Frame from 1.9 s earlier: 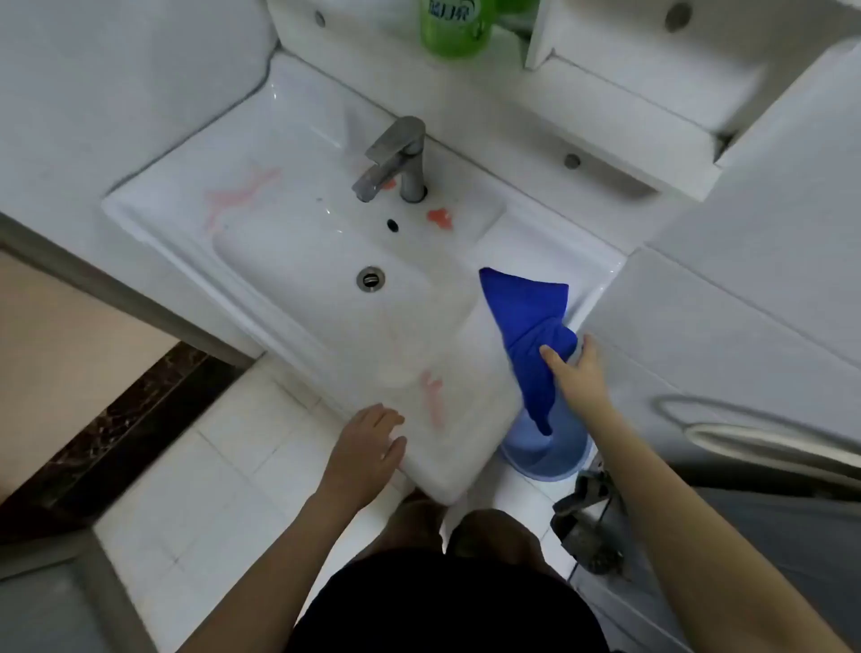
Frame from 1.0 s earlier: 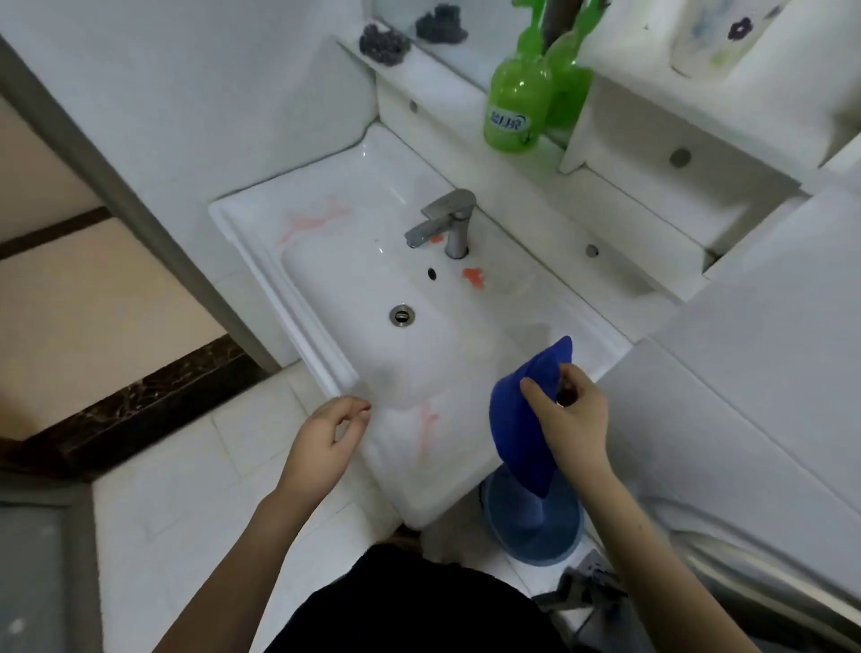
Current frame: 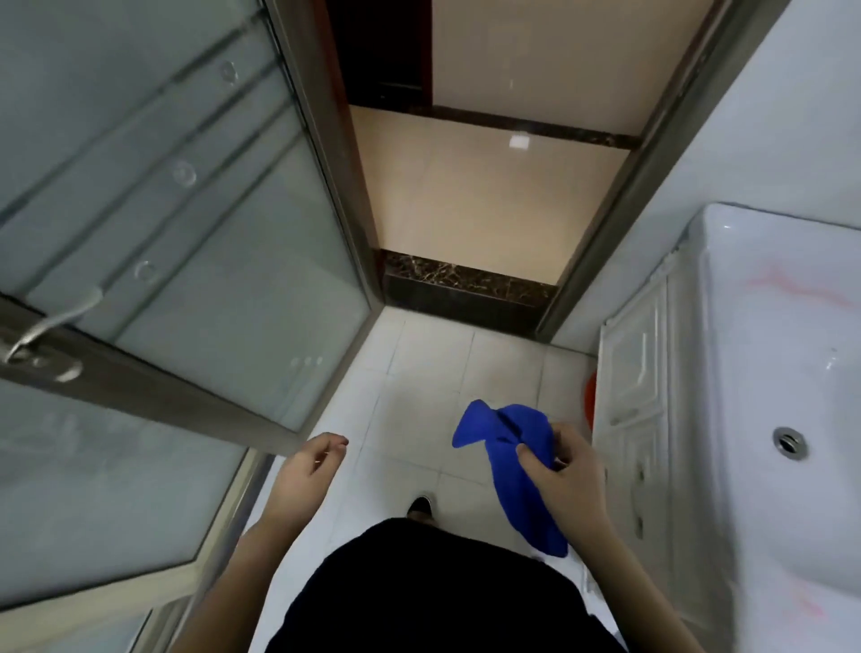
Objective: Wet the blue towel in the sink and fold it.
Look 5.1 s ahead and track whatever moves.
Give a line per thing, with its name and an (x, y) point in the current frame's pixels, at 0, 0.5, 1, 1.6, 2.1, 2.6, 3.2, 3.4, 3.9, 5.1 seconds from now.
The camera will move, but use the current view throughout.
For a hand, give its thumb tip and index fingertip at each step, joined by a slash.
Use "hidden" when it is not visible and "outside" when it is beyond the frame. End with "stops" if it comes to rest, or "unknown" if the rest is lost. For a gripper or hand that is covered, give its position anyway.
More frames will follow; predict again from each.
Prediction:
blue towel: (514, 464) (536, 323) (579, 212) (620, 266) (791, 318) outside (787, 435) (785, 436) (809, 437) (833, 468)
left hand: (343, 447)/(354, 451) (386, 294)/(395, 293) (473, 167)/(480, 171) (624, 202)/(625, 208) (750, 270)/(750, 274) outside (800, 400)/(817, 406) (794, 397)/(796, 396) (814, 392)/(837, 386) (837, 445)/(857, 448)
right hand: (523, 450)/(529, 444) (535, 300)/(543, 292) (585, 199)/(597, 192) (641, 265)/(647, 263) (827, 323)/(840, 318) outside (801, 451)/(806, 459) (807, 463)/(809, 468) (825, 496)/(858, 509) (810, 507)/(845, 548)

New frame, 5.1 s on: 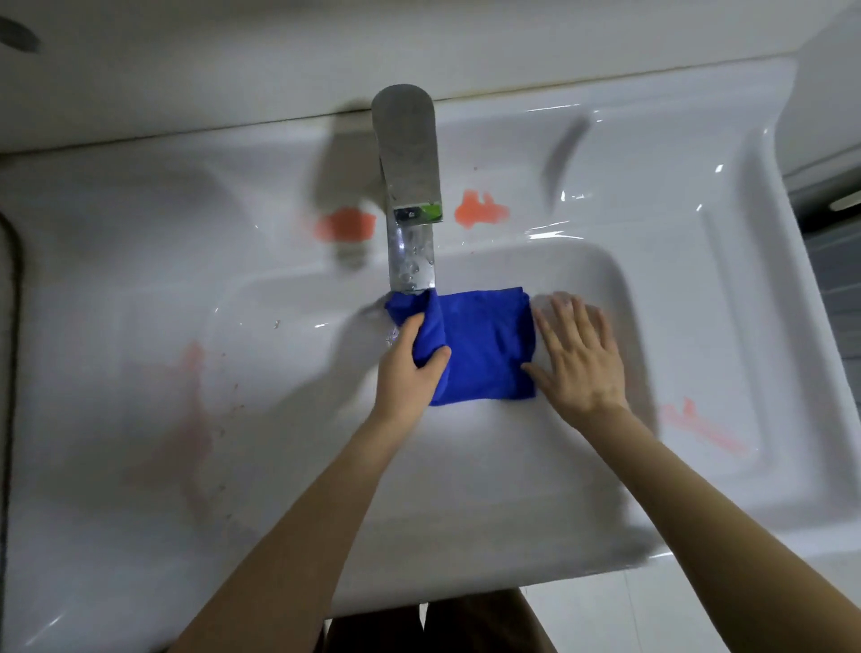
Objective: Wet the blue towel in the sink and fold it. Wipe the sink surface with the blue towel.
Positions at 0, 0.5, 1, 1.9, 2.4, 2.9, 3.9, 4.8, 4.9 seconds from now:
blue towel: (474, 345) (474, 326) (481, 343) (486, 343) (383, 484) (197, 502) (177, 468) (193, 360) (186, 395)
left hand: (444, 346)/(436, 320) (530, 366)/(506, 323) (408, 358)/(411, 336) (365, 379)/(364, 363) (182, 597)/(191, 547) (139, 632)/(135, 605) (138, 627)/(131, 603) (142, 622)/(135, 599) (143, 625)/(138, 600)
right hand: (526, 360)/(547, 312) (546, 367)/(566, 317) (548, 344)/(558, 325) (479, 345)/(490, 345) (380, 479)/(400, 477) (198, 508)/(212, 505) (133, 471)/(151, 452) (139, 346)/(163, 324) (138, 384)/(166, 368)

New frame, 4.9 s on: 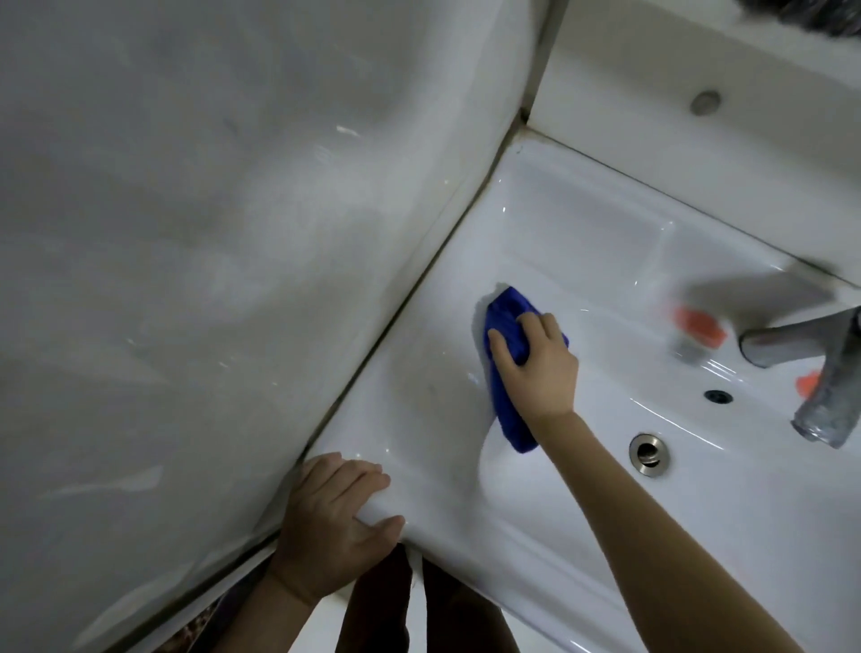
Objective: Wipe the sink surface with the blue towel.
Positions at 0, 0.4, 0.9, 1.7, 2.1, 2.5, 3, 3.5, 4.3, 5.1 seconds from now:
blue towel: (515, 364) (511, 334) (476, 315) (464, 350) (492, 380) (475, 385) (496, 266) (579, 634) (501, 567) (507, 580)
right hand: (498, 334)/(513, 334) (488, 306)/(505, 312) (451, 292)/(470, 287) (433, 338)/(448, 322) (472, 388)/(476, 363) (447, 382)/(458, 359) (480, 239)/(500, 245) (536, 572)/(531, 563) (477, 518)/(489, 540) (486, 533)/(499, 567)

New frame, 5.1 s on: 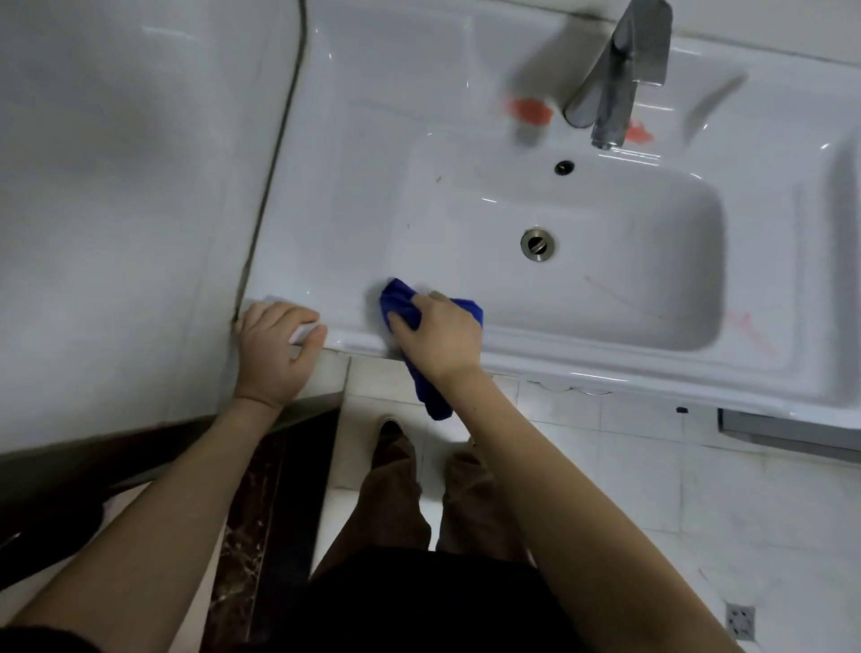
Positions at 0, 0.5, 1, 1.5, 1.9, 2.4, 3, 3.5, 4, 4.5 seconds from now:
blue towel: (428, 339) (502, 351) (607, 370) (635, 374) (774, 389) (774, 392) (723, 383) (725, 382) (851, 352) (773, 394)
left hand: (318, 323)/(315, 321) (320, 324)/(316, 324) (318, 327)/(315, 324) (568, 374)/(548, 364) stops
right hand: (400, 313)/(419, 333) (473, 320)/(484, 333) (584, 335)/(597, 354) (612, 343)/(625, 363) (751, 368)/(762, 388) (755, 367)/(767, 388) (694, 361)/(714, 377) (699, 359)/(712, 376) (842, 366)/(846, 360) (740, 375)/(749, 396)

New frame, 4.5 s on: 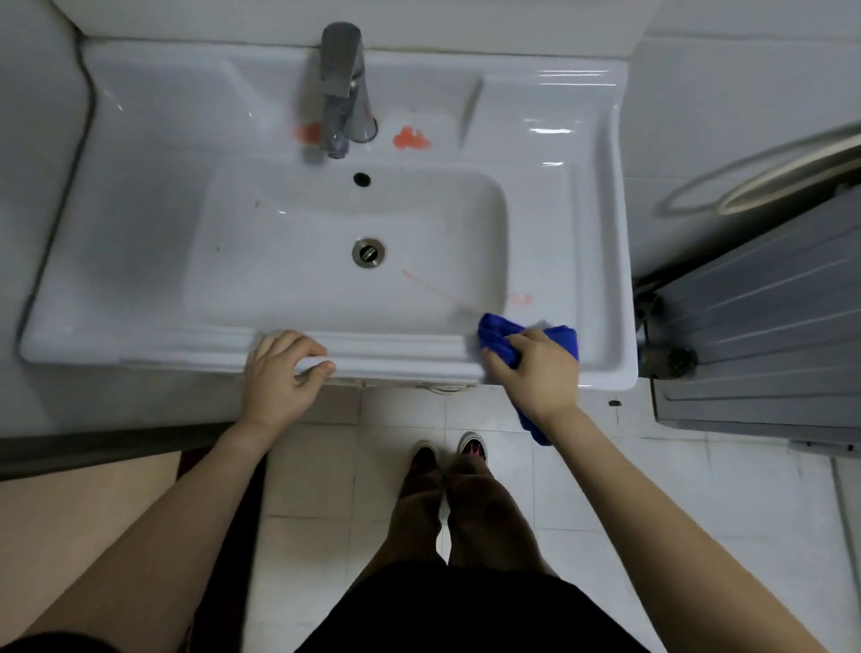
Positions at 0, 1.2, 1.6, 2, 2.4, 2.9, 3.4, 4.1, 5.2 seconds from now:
blue towel: (525, 364) (585, 358) (610, 239) (595, 210) (559, 221) (527, 221) (533, 244) (538, 178) (571, 122)
left hand: (328, 363)/(322, 360) (516, 357)/(506, 356) (513, 359)/(509, 366) (511, 354)/(507, 365) (509, 356)/(506, 369) (510, 355)/(507, 367) (511, 355)/(508, 367) (503, 352)/(504, 367) (504, 350)/(503, 365)
right hand: (491, 349)/(509, 369) (559, 352)/(578, 366) (602, 248)/(605, 245) (586, 225)/(600, 229) (531, 224)/(537, 214) (498, 223)/(512, 220) (511, 252)/(516, 240) (517, 192)/(514, 178) (558, 144)/(545, 127)

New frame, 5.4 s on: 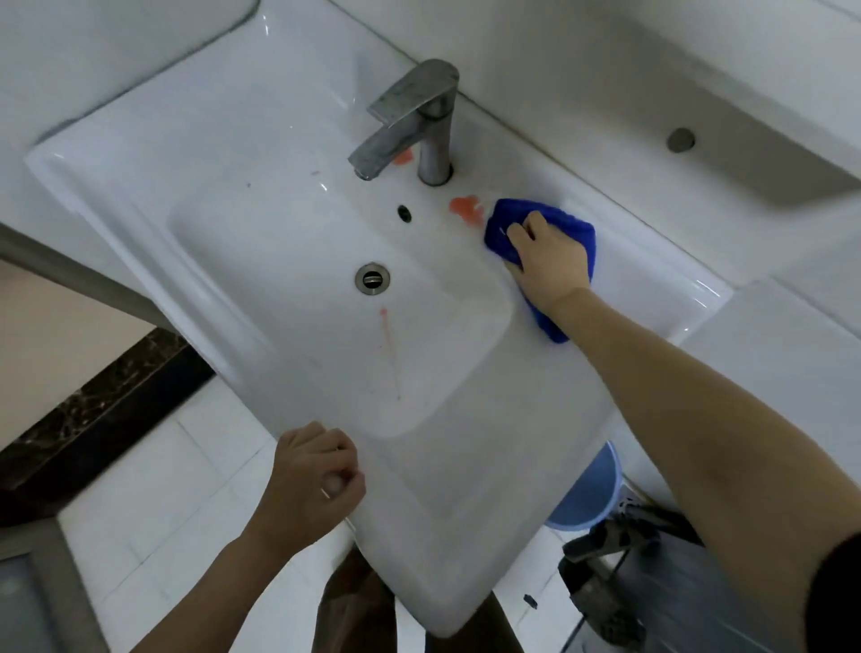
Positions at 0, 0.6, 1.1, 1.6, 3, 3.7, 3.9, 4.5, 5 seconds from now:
blue towel: (541, 253) (461, 414) (425, 427) (372, 393) (421, 449) (493, 413) (580, 337) (409, 523) outside
left hand: (359, 471)/(347, 483) (363, 475)/(350, 478) (321, 437)/(306, 425) (322, 437)/(301, 428) (318, 440)/(300, 431) (319, 442)/(301, 432) (318, 440)/(301, 432) (254, 492)/(274, 463) outside
right hand: (517, 262)/(521, 237) (426, 420)/(437, 408) (381, 402)/(405, 412) (337, 370)/(347, 371) (397, 472)/(395, 445) (467, 405)/(477, 384) (546, 323)/(566, 321) (389, 495)/(394, 468) outside

